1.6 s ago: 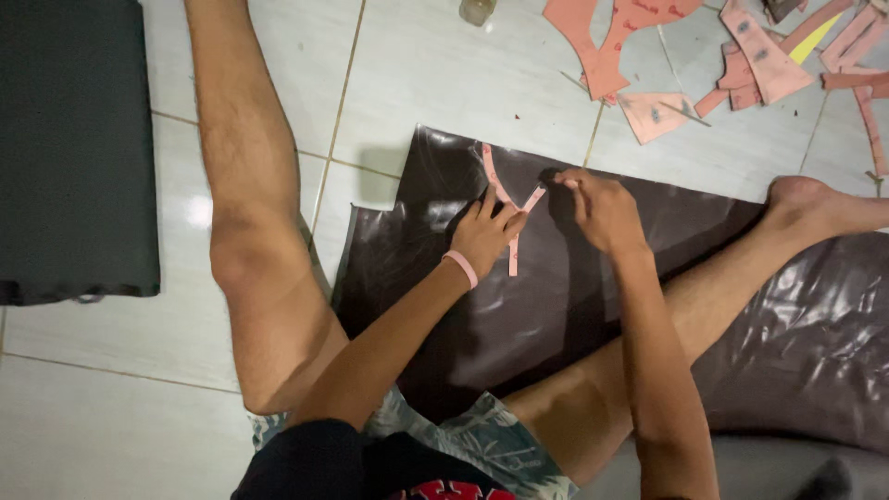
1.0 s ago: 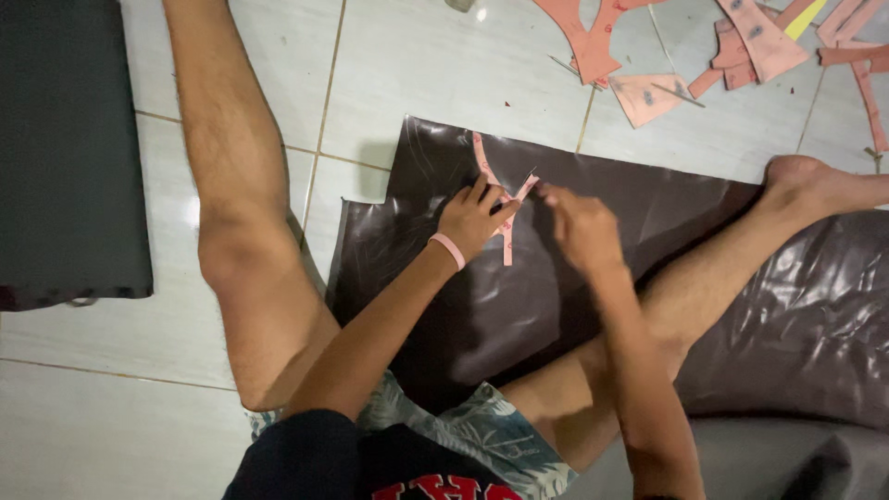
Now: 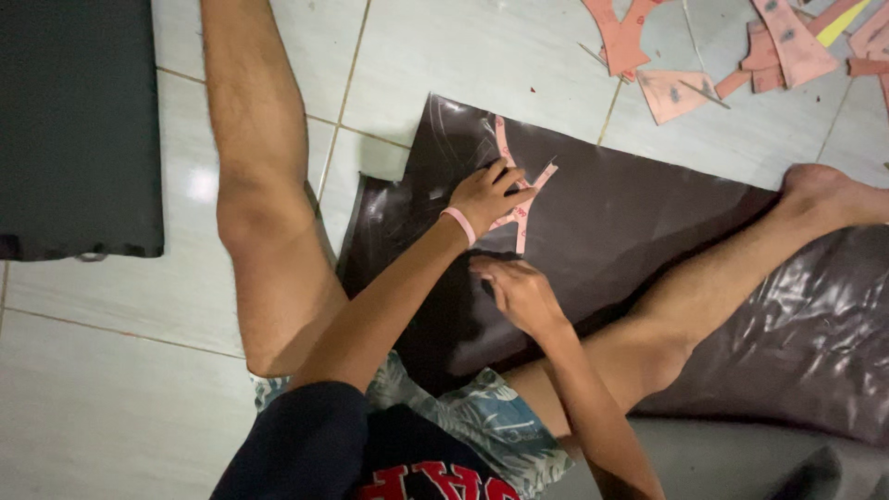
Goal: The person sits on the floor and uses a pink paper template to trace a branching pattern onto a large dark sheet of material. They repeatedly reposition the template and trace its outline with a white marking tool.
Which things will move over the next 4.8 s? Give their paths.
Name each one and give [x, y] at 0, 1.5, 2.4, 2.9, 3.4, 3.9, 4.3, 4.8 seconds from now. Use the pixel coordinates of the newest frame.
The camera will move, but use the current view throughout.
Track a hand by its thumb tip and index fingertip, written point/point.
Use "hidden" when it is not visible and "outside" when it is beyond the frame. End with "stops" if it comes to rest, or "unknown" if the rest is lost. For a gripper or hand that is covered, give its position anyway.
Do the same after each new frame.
pink branching paper template: [521, 204] [406, 220] [444, 282] [445, 279] [440, 282] [447, 272] [486, 265] [491, 261]
thin marking pen: [481, 268] [559, 257] hidden hidden hidden hidden hidden hidden
left hand: [498, 212]/[533, 187] [432, 211]/[417, 199] [429, 305]/[433, 254] [424, 311]/[435, 251] [438, 305]/[423, 262] [458, 291]/[431, 261] [469, 280]/[468, 268] [439, 253]/[458, 248]
right hand: [491, 275]/[479, 266] [591, 272]/[577, 265] [466, 318]/[489, 251] [462, 323]/[487, 246] [460, 324]/[490, 244] [459, 316]/[494, 242] [524, 293]/[594, 244] [506, 297]/[543, 243]

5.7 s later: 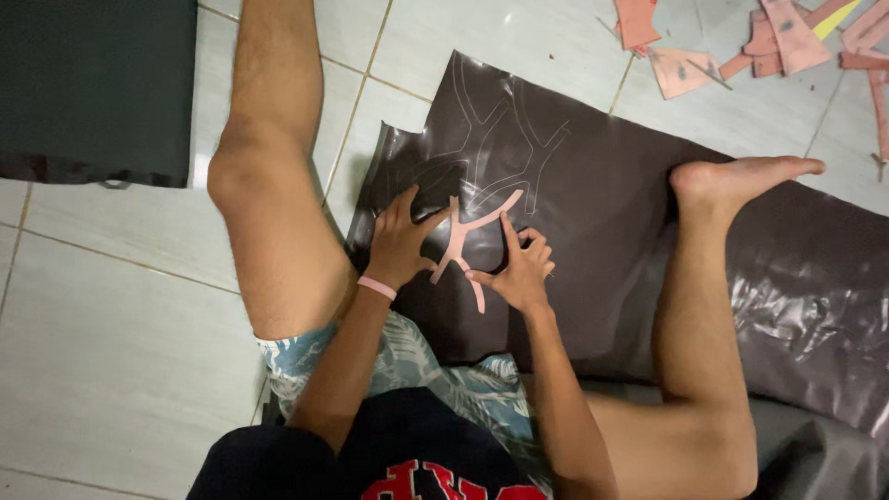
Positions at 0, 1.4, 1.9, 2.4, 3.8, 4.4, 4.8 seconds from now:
left hand: [433, 269]/[449, 208] [439, 284]/[453, 226] stops

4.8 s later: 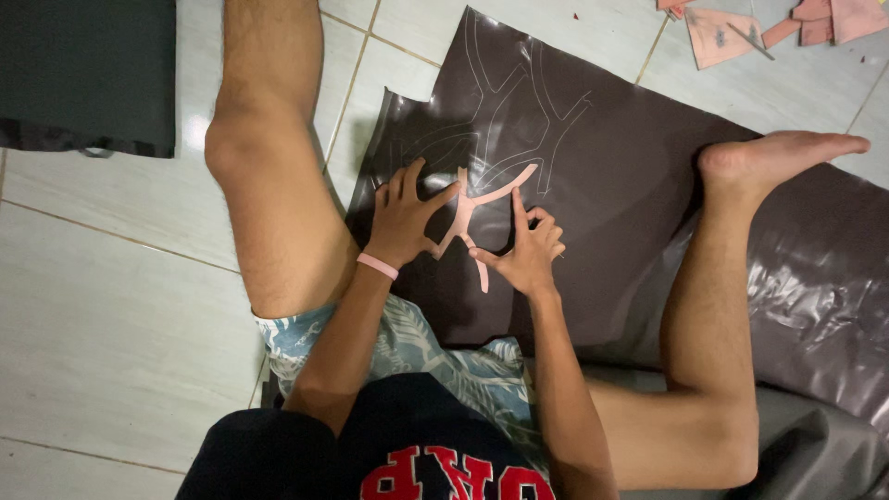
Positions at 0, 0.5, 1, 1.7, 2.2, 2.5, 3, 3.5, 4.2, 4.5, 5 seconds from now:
thin marking pen: hidden [536, 217] [588, 195] [436, 264] [458, 187] [476, 185] [510, 181] [535, 167] [458, 256] [476, 276] [454, 284]
left hand: [436, 255]/[457, 187] [434, 242]/[453, 190] [457, 247]/[490, 200] [491, 240]/[487, 206] [434, 259]/[475, 212] [454, 231]/[459, 208] [445, 224]/[471, 196] [441, 228]/[472, 194] [453, 212]/[480, 199] [459, 232]/[467, 233] [456, 236]/[461, 239]
right hand: [467, 259]/[516, 195] [465, 259]/[514, 194] [595, 201]/[588, 193] [442, 269]/[433, 265] [472, 195]/[458, 183] [482, 187]/[472, 179] [523, 187]/[512, 176] [543, 174]/[536, 166] [473, 278]/[460, 261] [491, 296]/[477, 279] [466, 305]/[454, 293]

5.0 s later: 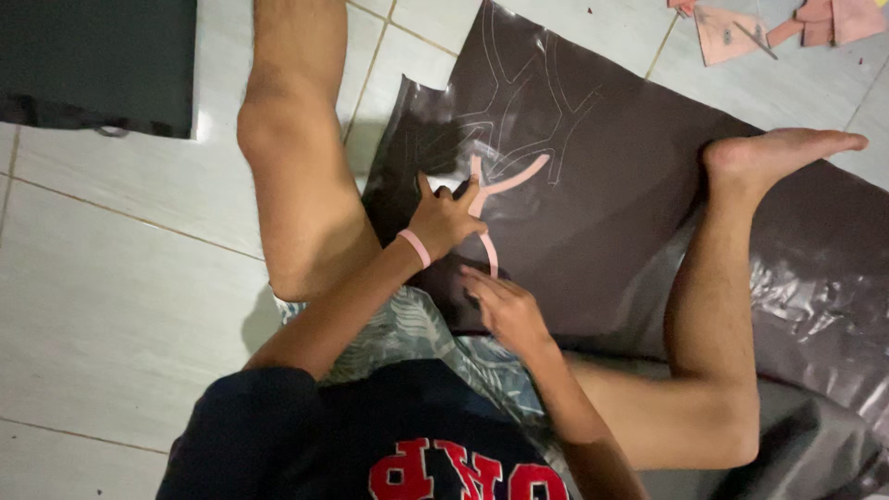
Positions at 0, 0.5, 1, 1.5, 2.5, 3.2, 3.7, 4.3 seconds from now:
pink branching paper template: [479, 199] [478, 205] [475, 206] [475, 204] [496, 184] [698, 123] [701, 215] [661, 158]
thin marking pen: [471, 274] [467, 266] [467, 261] [500, 285] hidden hidden hidden hidden
left hand: [471, 227]/[475, 231] [472, 233]/[476, 238] [460, 238]/[472, 240] [465, 232]/[470, 235] [494, 192]/[503, 142] [719, 146]/[709, 106] [618, 240]/[641, 222] [588, 168]/[615, 158]
right hand: [482, 295]/[470, 282] [478, 283]/[467, 266] [477, 269]/[467, 257] [510, 295]/[501, 279] [798, 295]/[803, 278] outside outside outside/[854, 88]

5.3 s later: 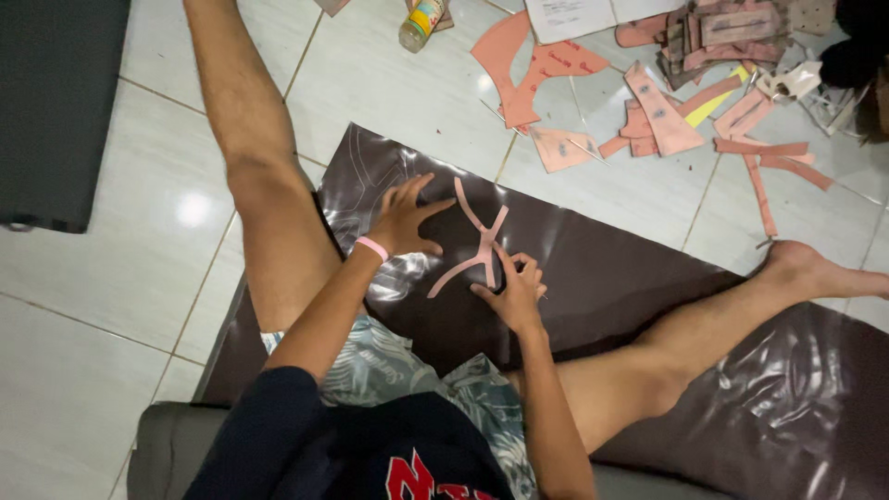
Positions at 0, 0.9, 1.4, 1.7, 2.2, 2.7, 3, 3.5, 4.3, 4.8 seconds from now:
pink branching paper template: [488, 244] [482, 236] [481, 234] [480, 233] [478, 236] [477, 239] [476, 240] stops
thin marking pen: hidden hidden hidden hidden hidden hidden hidden [499, 215] [451, 251] [457, 203]
left hand: [445, 255]/[459, 203] [429, 270]/[465, 200] [428, 269]/[462, 198] [429, 267]/[462, 196] [426, 272]/[461, 200] [417, 283]/[460, 202] [440, 258]/[466, 211] [432, 276]/[477, 252] [446, 285]/[494, 244] [462, 297]/[492, 248]
right hand: [473, 291]/[496, 245] [479, 275]/[490, 238] [481, 274]/[490, 238] [479, 273]/[489, 237] [476, 276]/[487, 239] [475, 278]/[486, 241] [472, 278]/[483, 239] [503, 223]/[493, 214] [464, 271]/[444, 263] [455, 205]/[459, 204]

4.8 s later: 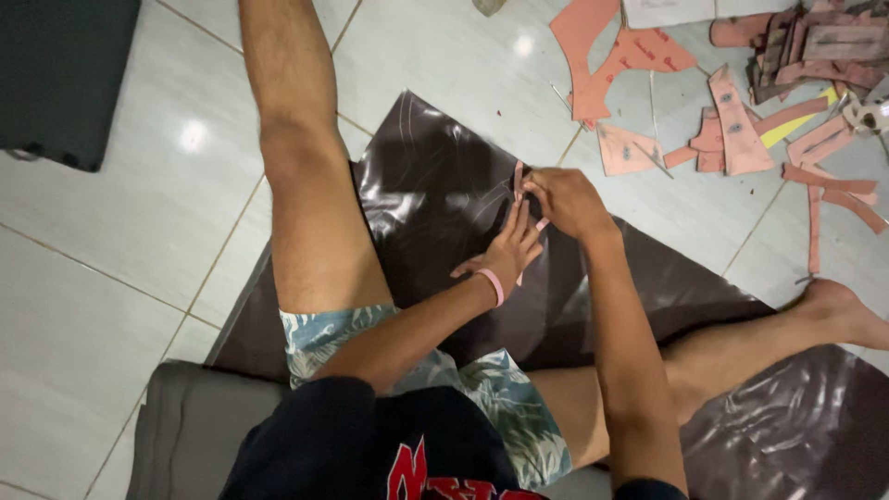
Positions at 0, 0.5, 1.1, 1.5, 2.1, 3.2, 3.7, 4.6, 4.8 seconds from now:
thin marking pen: [528, 182] [542, 167] [544, 164] [551, 168] [584, 212] [478, 292] [487, 273] [544, 283] [559, 290]
left hand: [496, 277]/[542, 235] [516, 256]/[534, 238] [516, 247]/[530, 234] [519, 243]/[529, 233] [518, 245]/[531, 228] [514, 238]/[540, 224] [510, 237]/[536, 226] [513, 246]/[519, 249] [513, 241]/[525, 232]
right hand: [525, 183]/[529, 184] [552, 159]/[544, 156] [558, 163]/[549, 156] [559, 171]/[551, 164] [595, 225]/[586, 212] [490, 306]/[479, 290] [501, 288]/[487, 273] [552, 291]/[544, 284] [570, 298]/[560, 288]

